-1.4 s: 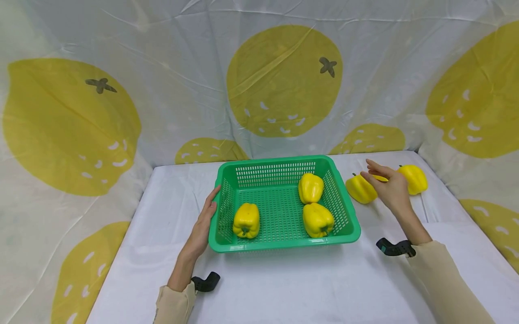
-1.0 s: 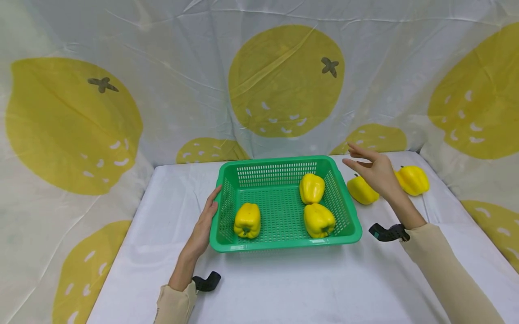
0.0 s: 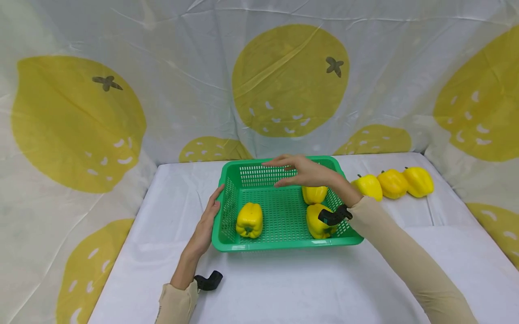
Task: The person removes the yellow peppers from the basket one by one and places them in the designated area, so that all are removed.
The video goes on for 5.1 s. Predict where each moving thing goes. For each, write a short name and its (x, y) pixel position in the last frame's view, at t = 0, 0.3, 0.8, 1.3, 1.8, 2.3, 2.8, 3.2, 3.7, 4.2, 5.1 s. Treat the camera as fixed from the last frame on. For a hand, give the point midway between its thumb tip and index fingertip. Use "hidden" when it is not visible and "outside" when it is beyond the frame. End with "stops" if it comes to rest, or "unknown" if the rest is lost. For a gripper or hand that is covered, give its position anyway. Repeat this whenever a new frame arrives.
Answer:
yellow bell pepper: (250, 221) (250, 221) (250, 221) (249, 221) (248, 221) (247, 222) (247, 223) (247, 224) (247, 225) (248, 225) (253, 194)
right hand: (265, 176) (256, 189) (248, 204) (247, 215) (246, 216) (244, 217) (245, 218) (245, 220) (246, 222) (245, 222) (252, 187)

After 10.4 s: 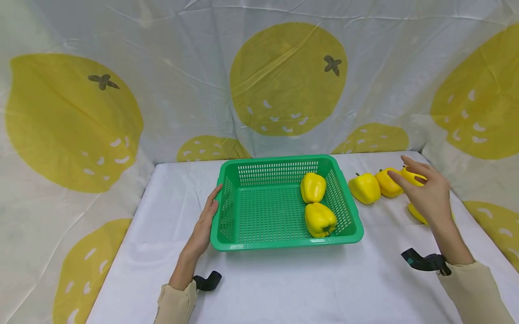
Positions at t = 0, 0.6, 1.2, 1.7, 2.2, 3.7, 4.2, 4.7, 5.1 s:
yellow bell pepper: (313, 187) (313, 187) (313, 187) (313, 187) (313, 187) (311, 190) (304, 189) (294, 190) (293, 190)
right hand: (393, 164) (359, 141) (321, 140) (307, 152) (301, 169) (299, 188) (291, 190) (283, 192) (282, 193)

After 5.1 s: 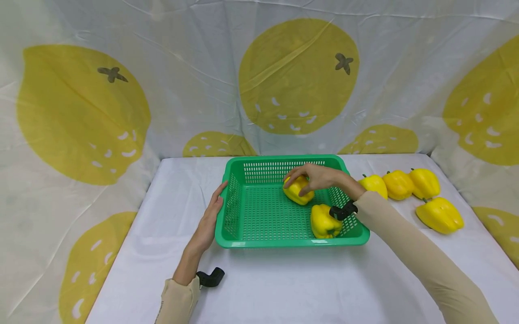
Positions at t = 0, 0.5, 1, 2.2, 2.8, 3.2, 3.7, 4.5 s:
yellow bell pepper: (298, 190) (301, 189) (300, 189) (300, 190) (303, 184) (314, 177) (343, 175) (388, 189)
right hand: (288, 192) (293, 183) (293, 187) (291, 188) (296, 179) (309, 173) (340, 168) (388, 182)

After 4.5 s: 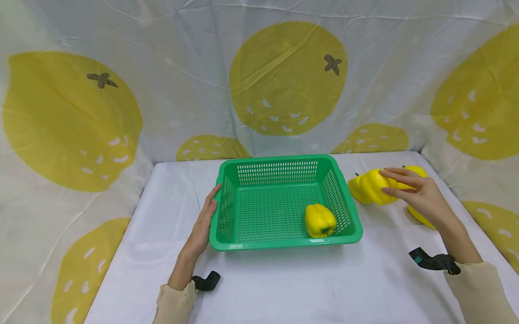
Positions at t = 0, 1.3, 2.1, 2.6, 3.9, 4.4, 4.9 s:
yellow bell pepper: (379, 186) (401, 207) stops
right hand: (379, 180) (395, 203) (392, 205) (394, 206) (359, 155) (330, 142) (291, 152)

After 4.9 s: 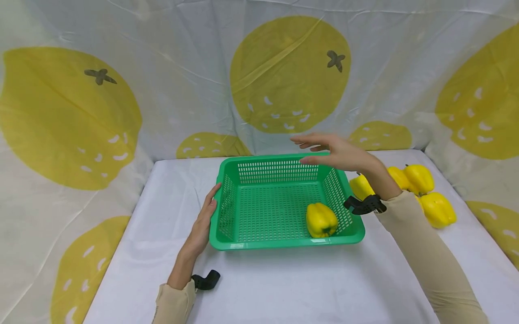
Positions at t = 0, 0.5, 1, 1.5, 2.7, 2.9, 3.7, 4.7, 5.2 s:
yellow bell pepper: (322, 221) (322, 221) (322, 221) (322, 221) (322, 220) (322, 220) (319, 219) (302, 205) (300, 204)
right hand: (293, 151) (286, 177) (290, 196) (300, 205) (310, 216) (310, 216) (307, 215) (292, 198) (290, 197)

